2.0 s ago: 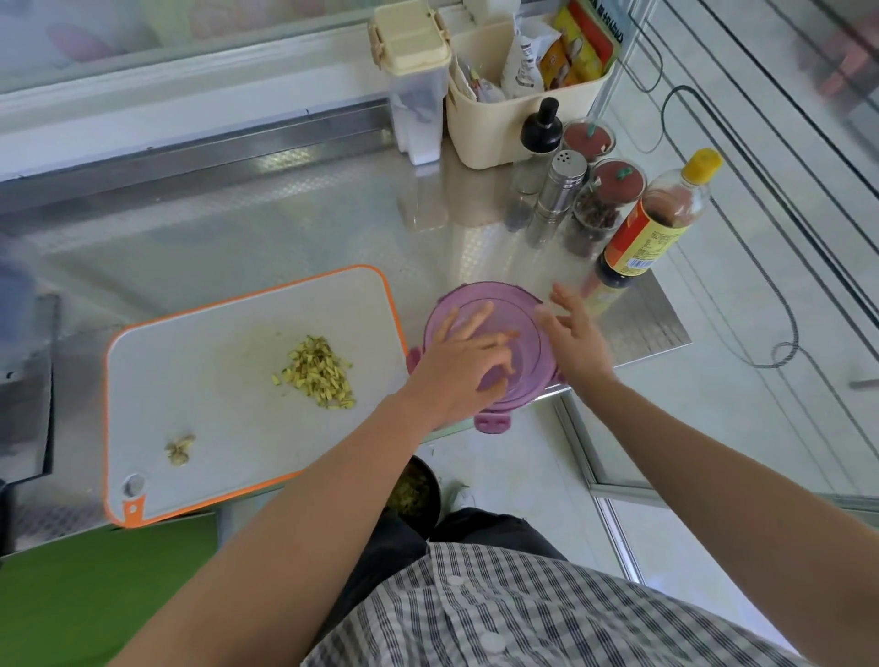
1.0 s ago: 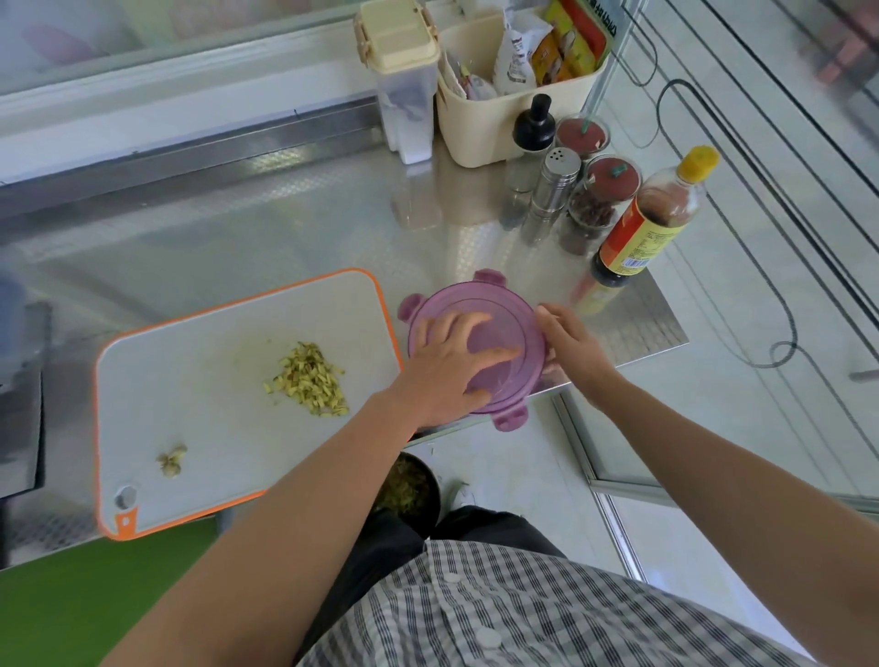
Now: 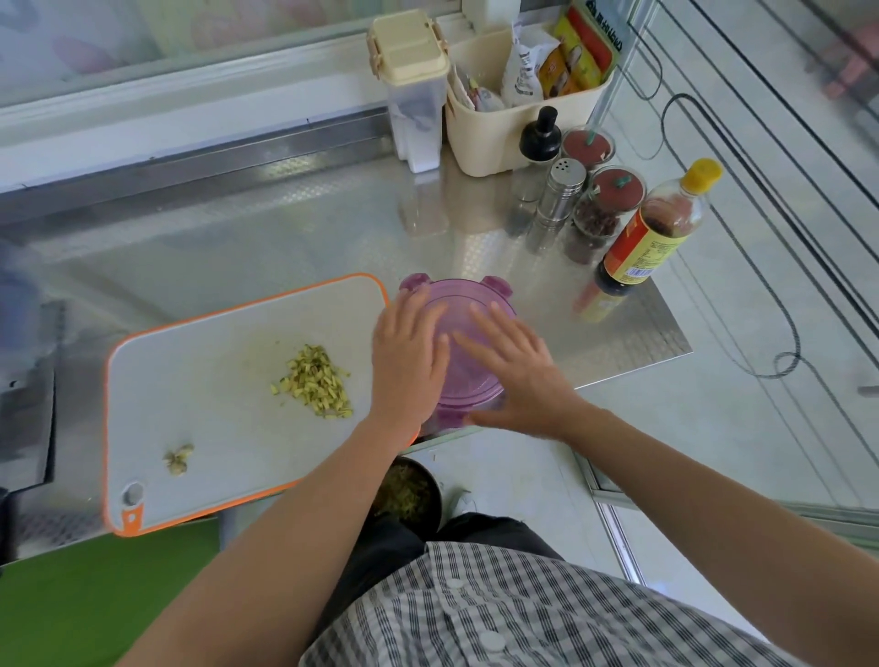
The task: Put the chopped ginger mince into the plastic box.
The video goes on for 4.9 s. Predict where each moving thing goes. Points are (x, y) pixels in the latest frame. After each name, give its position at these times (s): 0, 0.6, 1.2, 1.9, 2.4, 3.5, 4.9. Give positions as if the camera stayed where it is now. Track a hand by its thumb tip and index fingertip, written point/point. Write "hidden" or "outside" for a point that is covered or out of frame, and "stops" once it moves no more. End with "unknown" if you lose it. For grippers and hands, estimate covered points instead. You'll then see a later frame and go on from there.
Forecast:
purple round lid: (459, 345) (454, 331) (567, 318) (552, 310) stops
clear round plastic box: (457, 356) (445, 360) (445, 347) (416, 357) (361, 417) (335, 587) (357, 510)
pile of chopped ginger mince: (315, 380) (315, 380) (315, 380) (315, 380) (315, 380) (315, 380) (323, 396)
left hand: (439, 329)/(438, 308) (381, 353)/(417, 363) (401, 383)/(395, 361) (308, 416)/(341, 443) (307, 476)/(319, 486) (293, 605)/(299, 582) (316, 527)/(309, 516)
right hand: (461, 407)/(460, 326) (455, 385)/(461, 330) (577, 343)/(581, 350) (467, 380)/(449, 380) (409, 431)/(393, 423) (388, 528)/(400, 551) (351, 392)/(329, 368)

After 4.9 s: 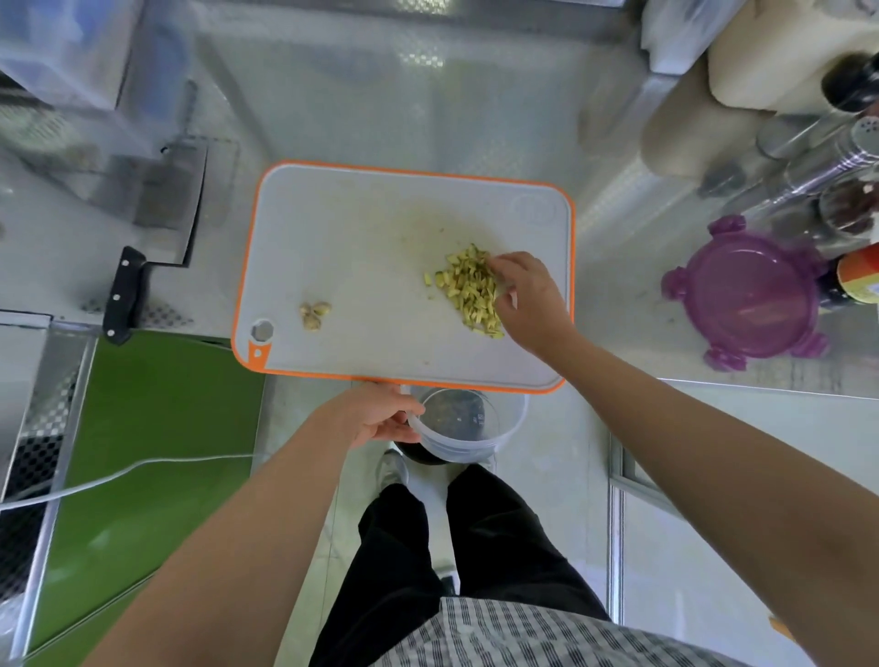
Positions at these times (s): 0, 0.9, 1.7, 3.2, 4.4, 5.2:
clear round plastic box: (467, 413) (460, 417) (455, 416) (449, 417) (451, 416) (444, 417)
pile of chopped ginger mince: (470, 289) (467, 294) (454, 333) (447, 351) (442, 375) (442, 400)
left hand: (425, 412)/(416, 399) (429, 419)/(421, 413) (421, 417)/(412, 410) (410, 417)/(400, 408) (408, 409)/(398, 399) (407, 413)/(400, 407)
right hand: (509, 297)/(491, 263) (497, 387)/(473, 388) (493, 365)/(467, 352) (483, 328)/(448, 302) (459, 311)/(432, 283) (468, 376)/(440, 366)

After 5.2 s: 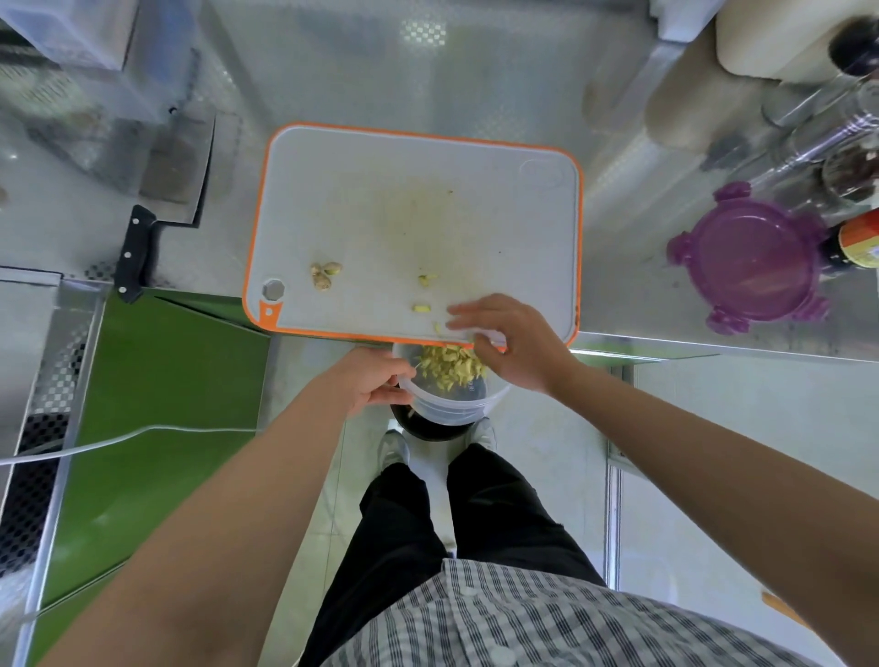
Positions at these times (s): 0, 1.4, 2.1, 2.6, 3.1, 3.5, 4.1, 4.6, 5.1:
clear round plastic box: (452, 380) (447, 377) (453, 381) (451, 382) (447, 380) (446, 379) (439, 388) (452, 488) (583, 333)
pile of chopped ginger mince: (449, 364) (441, 362) (449, 364) (448, 366) (445, 366) (444, 363) (432, 369) (459, 478) (600, 340)
left hand: (415, 375)/(408, 370) (408, 372)/(397, 365) (418, 376)/(410, 372) (419, 377)/(411, 373) (409, 375)/(401, 371) (405, 371)/(395, 366) (402, 380)/(395, 378) (411, 451)/(422, 443) (527, 299)/(517, 273)
right hand: (478, 333)/(450, 325) (453, 322)/(419, 302) (489, 361)/(457, 330) (476, 365)/(439, 342) (457, 324)/(431, 287) (439, 311)/(418, 283) (454, 357)/(429, 357) (518, 437)/(521, 446) (657, 347)/(642, 343)

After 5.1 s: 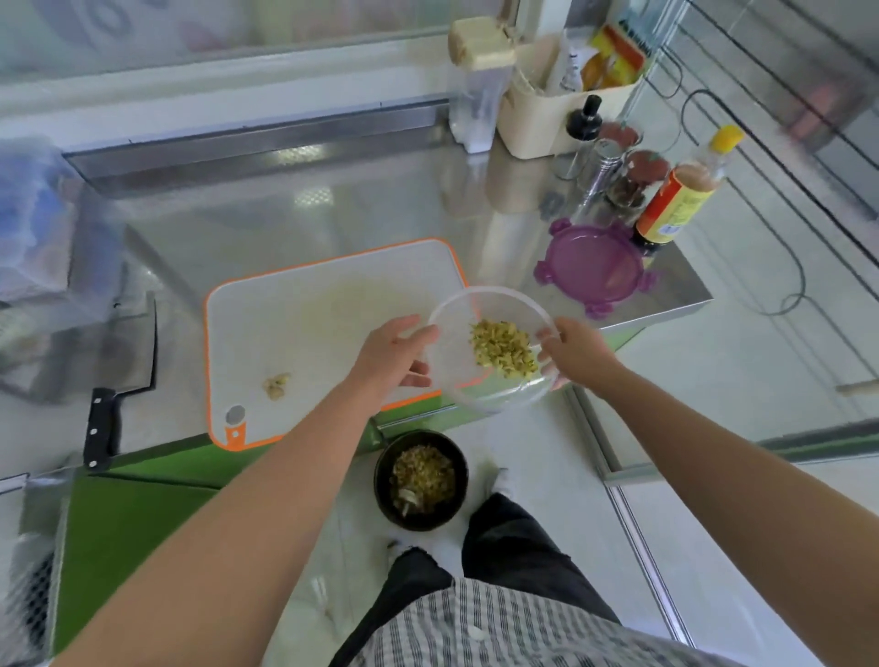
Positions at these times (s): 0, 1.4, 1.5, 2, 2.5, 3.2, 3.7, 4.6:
purple round lid: (595, 263) (612, 216) (614, 205) (545, 278) (536, 294) (524, 307) (523, 308) (526, 281)
clear round plastic box: (490, 348) (529, 274) (531, 276) (551, 285) (544, 292) (535, 299) (534, 300) (537, 277)
pile of chopped ginger mince: (504, 348) (546, 282) (547, 285) (565, 281) (562, 289) (557, 306) (558, 311) (557, 293)
left hand: (437, 335)/(425, 324) (491, 293)/(496, 295) (493, 294)/(493, 295) (472, 268)/(500, 300) (505, 284)/(496, 302) (594, 334)/(540, 271) (588, 354)/(545, 263) (577, 322)/(558, 265)
right hand: (546, 338)/(538, 341) (659, 227)/(651, 215) (672, 207)/(667, 195) (618, 275)/(608, 268) (586, 277)/(598, 281) (579, 266)/(584, 267) (580, 272)/(577, 275) (588, 311)/(586, 308)

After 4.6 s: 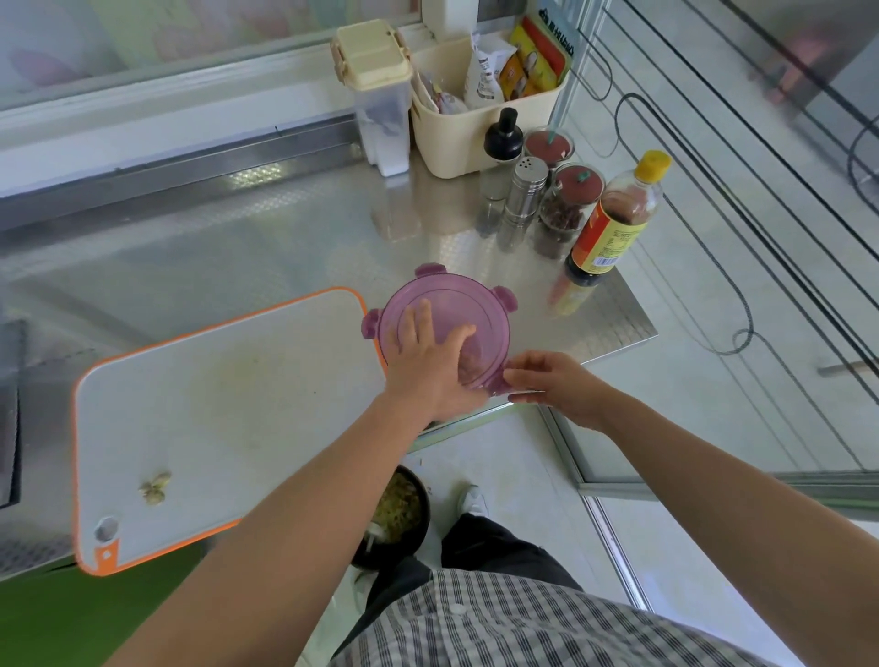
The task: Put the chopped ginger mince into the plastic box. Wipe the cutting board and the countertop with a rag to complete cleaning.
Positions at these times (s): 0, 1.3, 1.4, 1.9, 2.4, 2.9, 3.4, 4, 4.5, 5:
purple round lid: (444, 334) (430, 336) (432, 332) (431, 341) (433, 315) (432, 315) (501, 298) (509, 296) stops
clear round plastic box: (444, 342) (430, 344) (431, 340) (431, 348) (433, 324) (431, 325) (500, 310) stops
pile of chopped ginger mince: (467, 360) hidden hidden hidden (449, 308) (454, 312) (515, 311) stops
small clump of ginger scraps: (155, 487) (155, 487) (155, 487) (155, 487) (155, 487) (155, 487) (155, 487) (155, 487) (155, 487) (175, 484)
left hand: (488, 395)/(469, 325) (490, 381)/(441, 302) (475, 389)/(451, 301) (495, 379)/(451, 305) (498, 360)/(456, 308) (476, 370)/(445, 288) (493, 354)/(474, 288) (235, 485)/(239, 467) (139, 520)/(126, 464) (155, 490)/(171, 480)
right hand: (502, 379)/(501, 376) (506, 342)/(495, 319) (508, 335)/(499, 320) (505, 333)/(494, 339) (507, 326)/(503, 337) (486, 317)/(496, 301) (539, 320)/(552, 315) (340, 436)/(322, 435) (281, 492)/(273, 441) (288, 503)/(273, 445)

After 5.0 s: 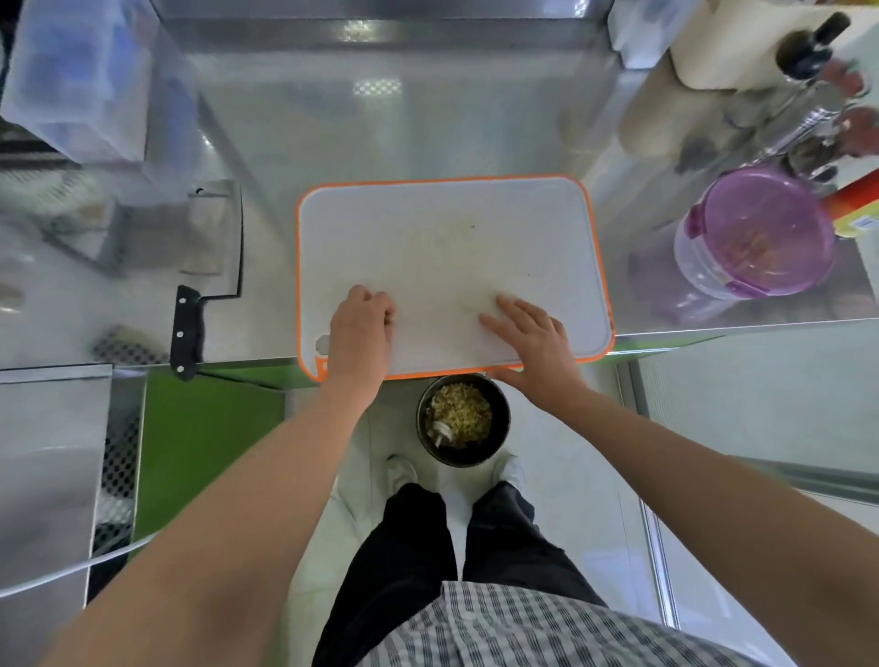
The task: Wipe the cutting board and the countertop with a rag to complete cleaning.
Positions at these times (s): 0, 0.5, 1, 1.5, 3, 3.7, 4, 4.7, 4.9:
small clump of ginger scraps: (388, 323) (401, 326) (496, 398) hidden hidden hidden hidden hidden hidden
left hand: (377, 322)/(388, 317) (389, 326)/(392, 317) (485, 403)/(498, 392) (480, 373)/(480, 366) (486, 403)/(498, 366) (457, 378)/(462, 357) (432, 338)/(432, 310) (410, 286)/(414, 241) (440, 291)/(461, 258)
right hand: (488, 371)/(486, 313) (520, 352)/(513, 315) (542, 363)/(526, 334) (553, 342)/(540, 309) (552, 378)/(524, 361) (543, 343)/(518, 325) (518, 315)/(494, 296) (475, 294)/(456, 268) (513, 278)/(488, 274)

